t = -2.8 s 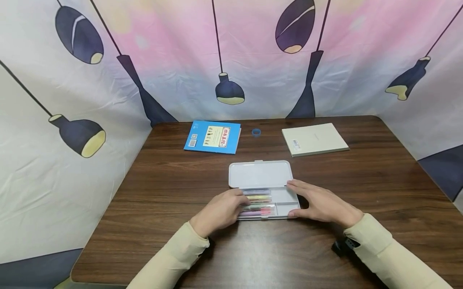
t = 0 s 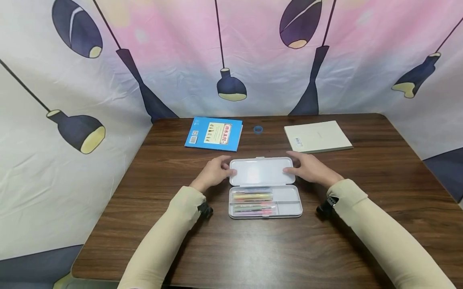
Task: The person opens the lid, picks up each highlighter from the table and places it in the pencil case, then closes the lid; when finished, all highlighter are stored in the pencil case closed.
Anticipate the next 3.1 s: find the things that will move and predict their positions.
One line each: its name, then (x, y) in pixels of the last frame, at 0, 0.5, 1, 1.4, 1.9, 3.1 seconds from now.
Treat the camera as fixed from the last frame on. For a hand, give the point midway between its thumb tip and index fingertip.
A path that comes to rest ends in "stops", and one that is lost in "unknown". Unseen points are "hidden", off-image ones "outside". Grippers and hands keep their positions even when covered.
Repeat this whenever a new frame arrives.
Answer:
white hinged pencil case: (264, 187) (264, 186) (265, 194) (266, 199) stops
left hand: (227, 165) (230, 165) (233, 178) (246, 198) (245, 208) (244, 206)
right hand: (280, 160) (281, 163) (276, 179) (277, 199) (277, 207) (278, 206)

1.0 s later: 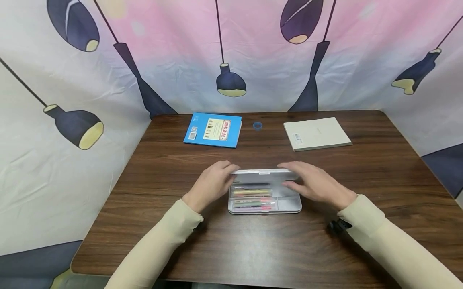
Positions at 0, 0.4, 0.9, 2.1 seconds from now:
left hand: (233, 175) (246, 195) (245, 204) (244, 202)
right hand: (276, 175) (277, 195) (277, 204) (278, 202)

